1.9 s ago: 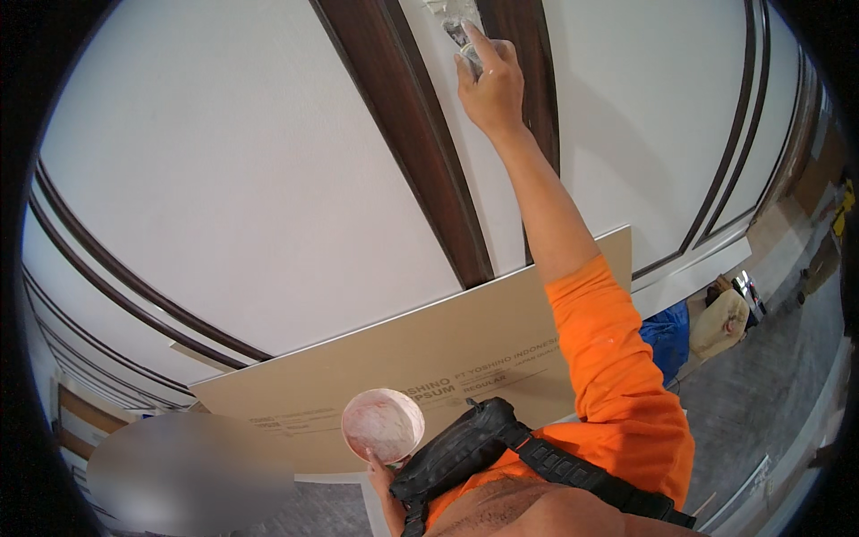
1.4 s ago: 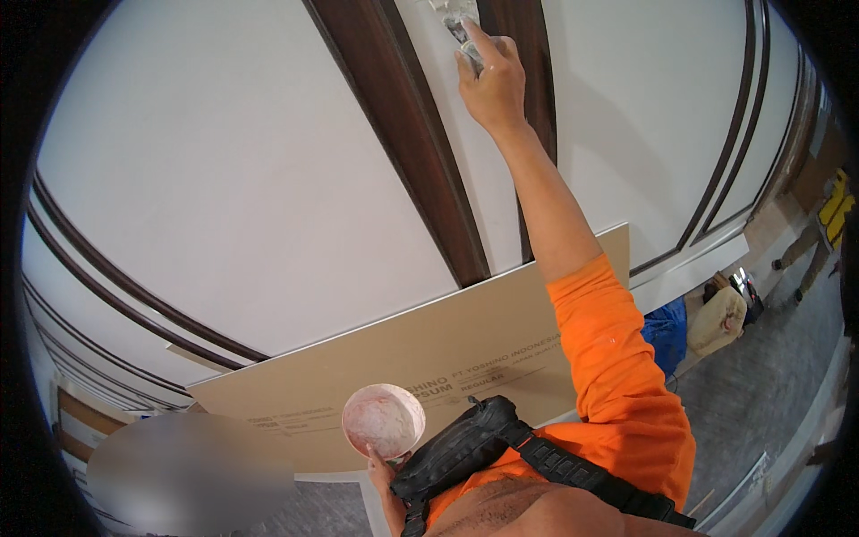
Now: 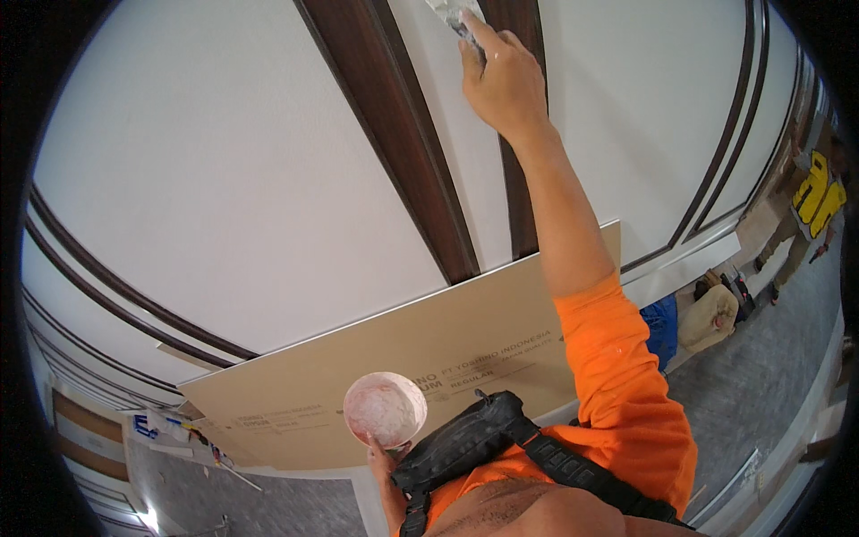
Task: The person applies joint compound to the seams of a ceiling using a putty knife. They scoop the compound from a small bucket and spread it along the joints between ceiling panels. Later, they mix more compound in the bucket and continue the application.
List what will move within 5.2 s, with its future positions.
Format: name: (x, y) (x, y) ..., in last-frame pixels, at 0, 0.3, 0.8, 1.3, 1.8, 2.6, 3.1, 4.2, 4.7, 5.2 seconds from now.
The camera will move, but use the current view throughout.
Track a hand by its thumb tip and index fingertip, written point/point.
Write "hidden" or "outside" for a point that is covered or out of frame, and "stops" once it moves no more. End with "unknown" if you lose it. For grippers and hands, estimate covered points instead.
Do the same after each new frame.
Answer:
metal putty knife: (464, 23) (454, 11) (462, 25) (464, 39) (455, 31) (476, 34) (461, 20) (459, 45) (464, 64) (457, 16)
right hand: (465, 49)/(468, 17) (463, 22)/outside (473, 46)/(472, 19) (469, 66)/(472, 37) (455, 56)/(460, 25) (483, 58)/(482, 32) (477, 41)/(474, 17) (460, 70)/(466, 38) (467, 92)/(471, 64) (468, 27)/(470, 5)

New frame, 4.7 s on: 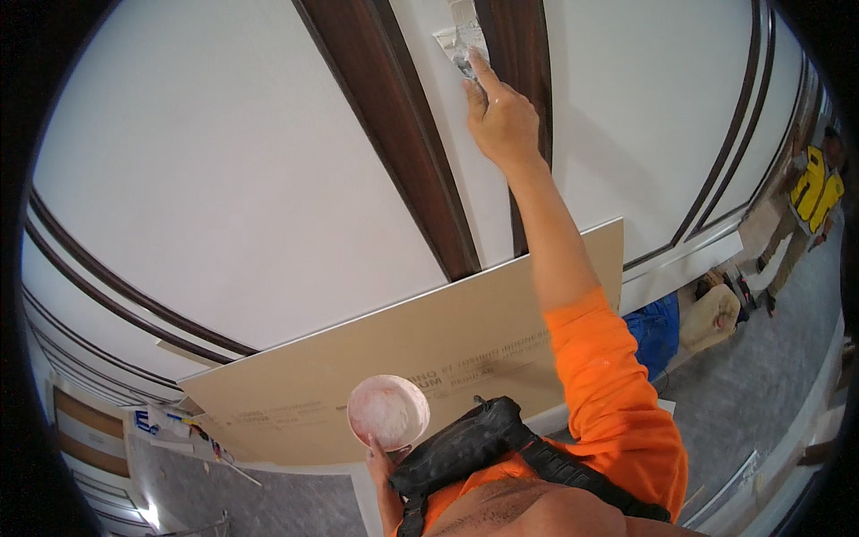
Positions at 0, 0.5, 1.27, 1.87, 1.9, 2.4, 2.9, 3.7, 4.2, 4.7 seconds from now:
metal putty knife: (466, 58) (459, 8) (477, 74) (467, 55) (466, 55) (470, 77) (464, 14) (486, 80) (468, 64) (480, 96)
right hand: (469, 86)/(473, 58) (469, 20)/outside (487, 96)/(487, 72) (468, 81)/(476, 51) (468, 80)/(475, 50) (472, 102)/(477, 71) (469, 19)/outside (495, 105)/(494, 77) (470, 91)/(477, 58) (483, 117)/(486, 85)

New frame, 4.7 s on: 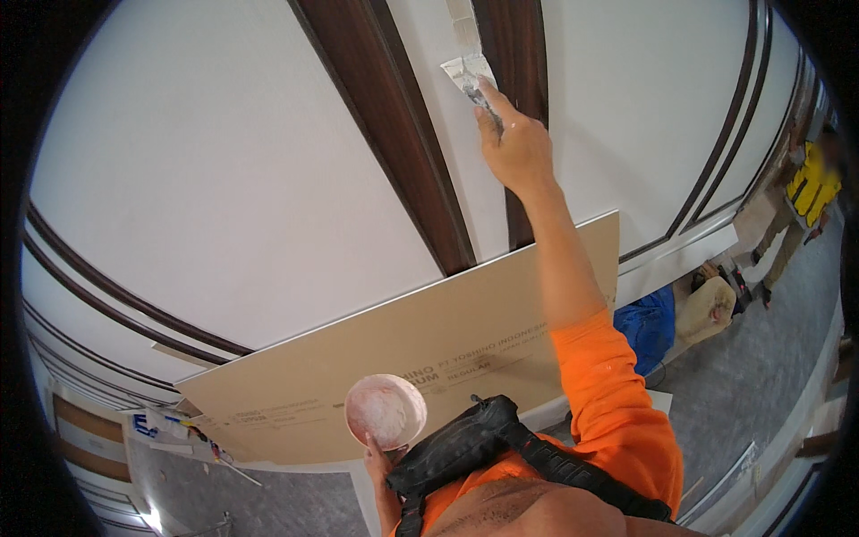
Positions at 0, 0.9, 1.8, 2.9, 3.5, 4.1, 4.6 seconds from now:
metal putty knife: (476, 87) (475, 80) (461, 16) (449, 3) (471, 49) (465, 24) (474, 69)
right hand: (480, 108)/(482, 76) (482, 109)/(483, 79) (475, 40)/(473, 16) (467, 19)/outside (486, 69)/(480, 45) (477, 46)/(475, 20) (481, 96)/(481, 67)

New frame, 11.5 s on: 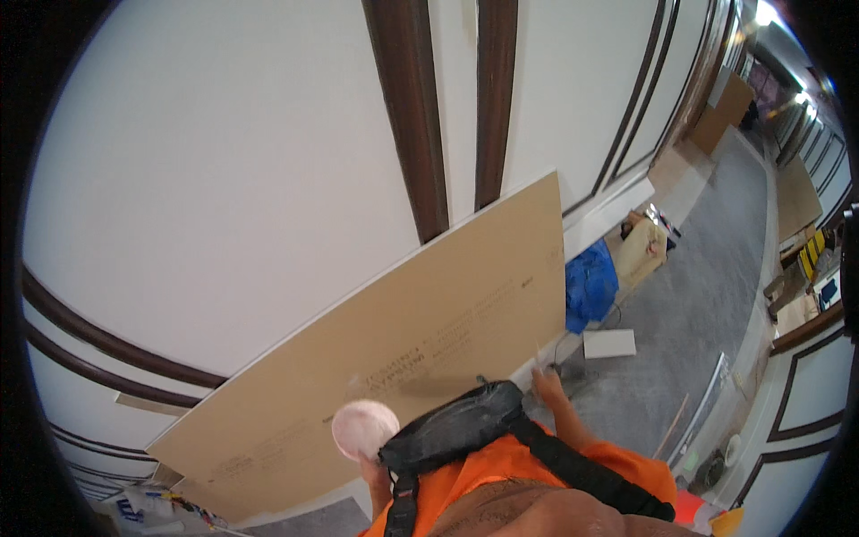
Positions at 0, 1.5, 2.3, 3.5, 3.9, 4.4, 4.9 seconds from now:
small pink compound bucket: (365, 431) (376, 359) (379, 364) (388, 373) (388, 371) (382, 369) (392, 353)
metal putty knife: (542, 362) (461, 372) (447, 374) (421, 379) (424, 402) (446, 390) (480, 233)
left hand: (354, 450)/(367, 444) (341, 398)/(371, 388) (352, 401)/(360, 393) (374, 402)/(372, 404) (373, 401)/(371, 402) (362, 401)/(367, 398) (375, 382)/(379, 380)
right hand: (533, 370)/(532, 375) (471, 382)/(459, 366) (465, 385)/(463, 372) (444, 392)/(439, 383) (438, 407)/(436, 399) (454, 387)/(450, 392) (493, 241)/(478, 231)

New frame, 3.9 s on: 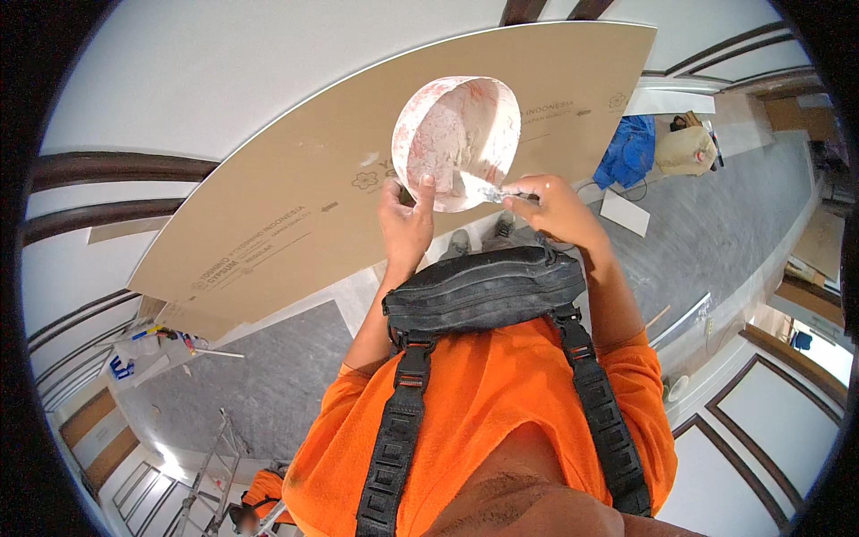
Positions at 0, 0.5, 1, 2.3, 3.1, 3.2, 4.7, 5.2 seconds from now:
small pink compound bucket: (456, 144) (442, 142) (456, 126) (440, 166) (438, 165) (434, 168) (426, 179) (437, 169)
metal putty knife: (491, 193) (520, 187) (626, 37) hidden hidden hidden hidden hidden
left hand: (428, 177)/(419, 179) (409, 176)/(410, 175) (431, 155)/(428, 156) (440, 202)/(433, 209) (447, 200)/(422, 206) (450, 203)/(415, 209) (456, 213)/(401, 219) (446, 203)/(420, 209)
right hand: (510, 204)/(506, 194) (533, 186)/(521, 191) (639, 51)/(620, 34) unknown

